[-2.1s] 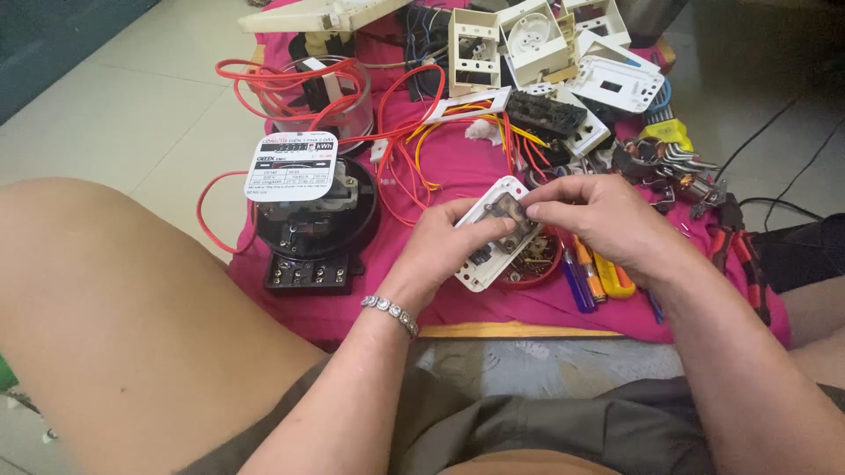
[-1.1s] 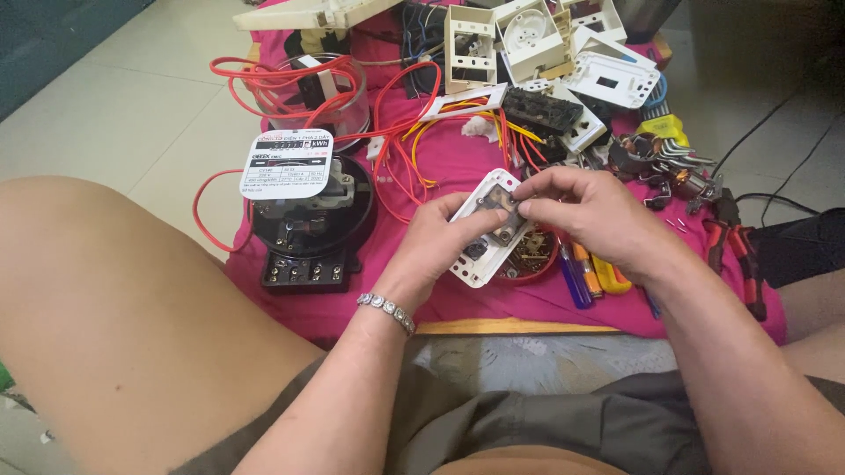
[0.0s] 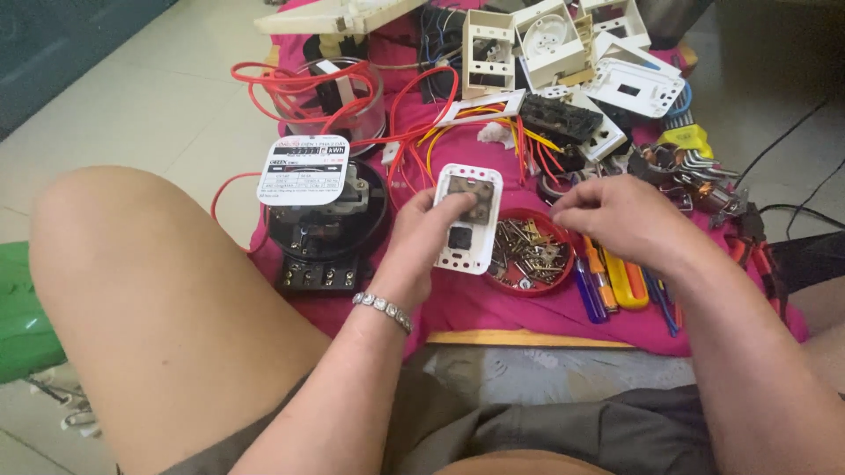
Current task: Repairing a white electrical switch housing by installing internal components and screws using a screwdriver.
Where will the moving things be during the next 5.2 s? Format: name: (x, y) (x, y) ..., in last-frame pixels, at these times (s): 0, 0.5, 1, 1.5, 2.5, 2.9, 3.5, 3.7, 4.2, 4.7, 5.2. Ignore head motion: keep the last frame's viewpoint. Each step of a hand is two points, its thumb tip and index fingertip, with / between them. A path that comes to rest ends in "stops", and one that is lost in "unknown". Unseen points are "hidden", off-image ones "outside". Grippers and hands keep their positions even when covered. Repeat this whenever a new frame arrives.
white electrical switch housing: (466, 219) (454, 210) (447, 207) (451, 206) (452, 208) (452, 210) (453, 211) (452, 210) (454, 212) (462, 211) (465, 210)
left hand: (474, 198)/(461, 195) (469, 184)/(449, 180) (463, 182)/(440, 177) (468, 185)/(446, 174) (471, 187)/(441, 178) (470, 190)/(446, 181) (472, 193)/(450, 182) (473, 192)/(450, 183) (468, 189)/(446, 183) (470, 185)/(455, 180) (475, 192)/(460, 179)
right hand: (558, 225)/(556, 219) (531, 271)/(512, 268) (514, 282)/(502, 275) (518, 269)/(510, 265) (547, 259)/(526, 263) (545, 263)/(526, 265) (535, 267)/(523, 268) (526, 272)/(520, 270) (515, 272)/(519, 272) (514, 270)/(521, 271) (523, 260)/(527, 257)

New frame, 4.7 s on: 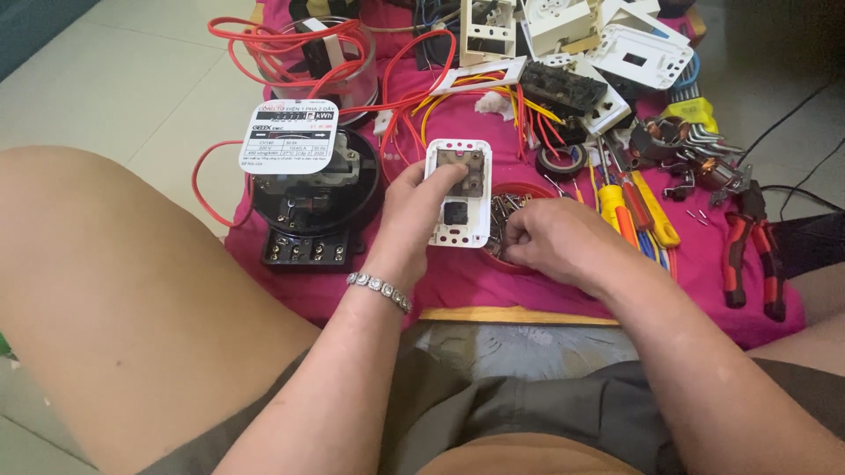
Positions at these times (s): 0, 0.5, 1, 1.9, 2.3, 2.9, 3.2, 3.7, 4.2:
right hand: (512, 257)/(519, 257) (522, 245)/(525, 243) (530, 247)/(521, 241) (531, 255)/(530, 251) (534, 253)/(520, 250) (520, 259)/(516, 256) (519, 264)/(518, 261) (523, 250)/(527, 248) (526, 244)/(518, 233)

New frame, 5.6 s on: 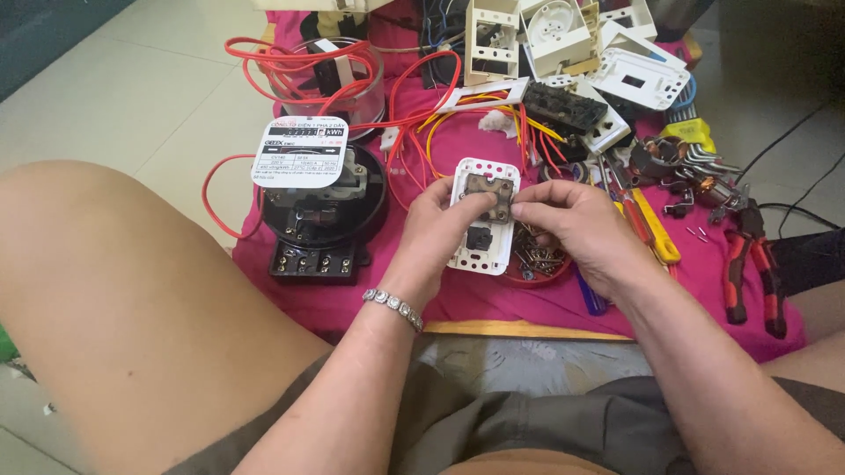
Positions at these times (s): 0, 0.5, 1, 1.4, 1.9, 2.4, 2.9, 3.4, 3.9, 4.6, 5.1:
white electrical switch housing: (482, 216) (485, 217) (487, 220) (484, 216) (459, 208) stops
left hand: (498, 201)/(477, 182) (502, 206)/(481, 183) (505, 207)/(483, 186) (497, 195)/(478, 183) (470, 183)/(450, 179) (472, 184)/(448, 177) (475, 185)/(450, 180) (455, 190)/(451, 183) (456, 187)/(449, 179) (474, 182)/(449, 178) (473, 183)/(447, 177)
right hand: (514, 213)/(515, 203) (517, 213)/(515, 212) (524, 212)/(517, 205) (525, 191)/(526, 190) (565, 248)/(544, 251) (568, 243)/(546, 248) (568, 243)/(543, 247) (583, 239)/(558, 245) (585, 237)/(564, 251) (567, 245)/(536, 250) (566, 245)/(536, 248)

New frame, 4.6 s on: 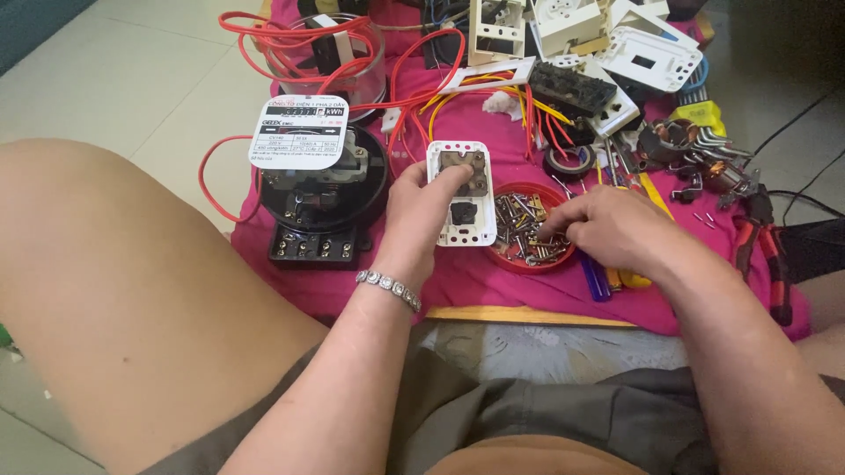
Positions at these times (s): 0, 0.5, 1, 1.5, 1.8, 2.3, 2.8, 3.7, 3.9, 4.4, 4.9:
right hand: (575, 235)/(543, 240) (574, 235)/(542, 238) (568, 237)/(530, 237) (551, 241)/(513, 240) (543, 243)/(517, 239) (518, 257)/(514, 252) (536, 241)/(537, 233) (521, 248)/(511, 240) (516, 254)/(511, 248) (529, 264)/(523, 262) (530, 261)/(522, 261)

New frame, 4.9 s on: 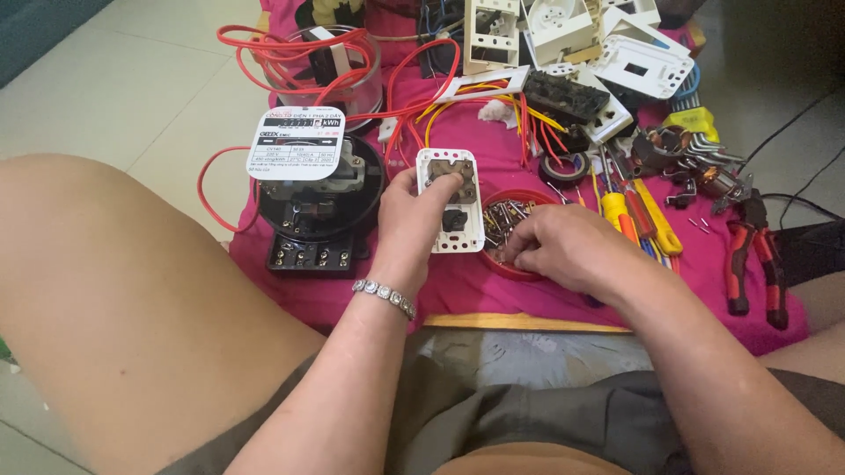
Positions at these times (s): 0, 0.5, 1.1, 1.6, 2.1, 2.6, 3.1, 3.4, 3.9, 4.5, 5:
white electrical switch housing: (450, 201) (452, 202) (452, 201) (455, 200) (458, 199) (472, 195) (482, 193) (488, 185) (492, 188) stops
left hand: (463, 178)/(438, 171) (466, 181)/(441, 175) (467, 178)/(441, 174) (468, 171)/(443, 171) (460, 170)/(442, 171) (465, 177)/(438, 169) (477, 181)/(456, 170) (484, 188)/(464, 176) (498, 202)/(468, 174) stops
right hand: (524, 265)/(515, 265) (514, 267)/(515, 267) (517, 265)/(520, 266) (524, 245)/(526, 242) (541, 214)/(528, 199) (522, 195)/(528, 184) (505, 196)/(511, 183) (514, 187)/(520, 179) (518, 182)/(522, 180) (518, 192)/(529, 200) (539, 187)/(539, 183)

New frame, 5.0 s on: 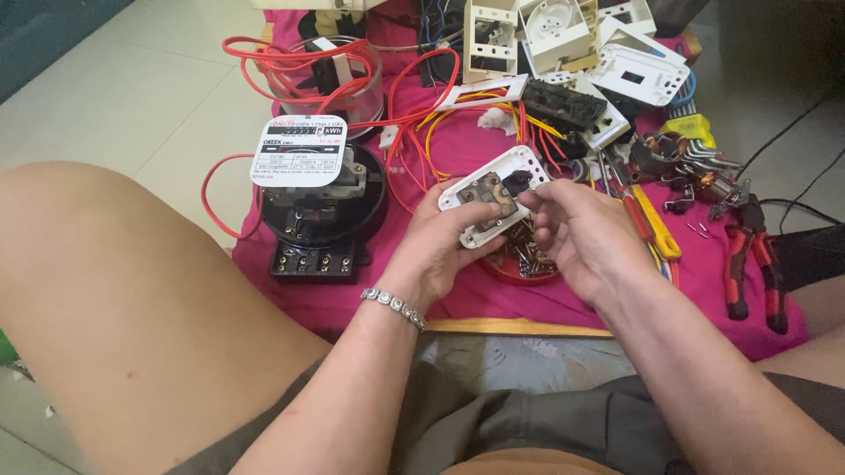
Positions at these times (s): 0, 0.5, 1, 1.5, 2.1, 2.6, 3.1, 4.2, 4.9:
left hand: (501, 210)/(473, 179) (499, 208)/(471, 179) (508, 217)/(478, 183) (508, 213)/(478, 179) (507, 217)/(478, 182) (508, 215)/(477, 183) (504, 211)/(474, 182) (480, 199)/(477, 183) (483, 200)/(460, 175)
right hand: (538, 190)/(538, 187) (527, 186)/(533, 181) (517, 199)/(524, 195) (524, 202)/(533, 201) (518, 198)/(530, 200) (516, 197)/(523, 197) (513, 198)/(514, 189) (611, 200)/(620, 196) (637, 219)/(649, 216)

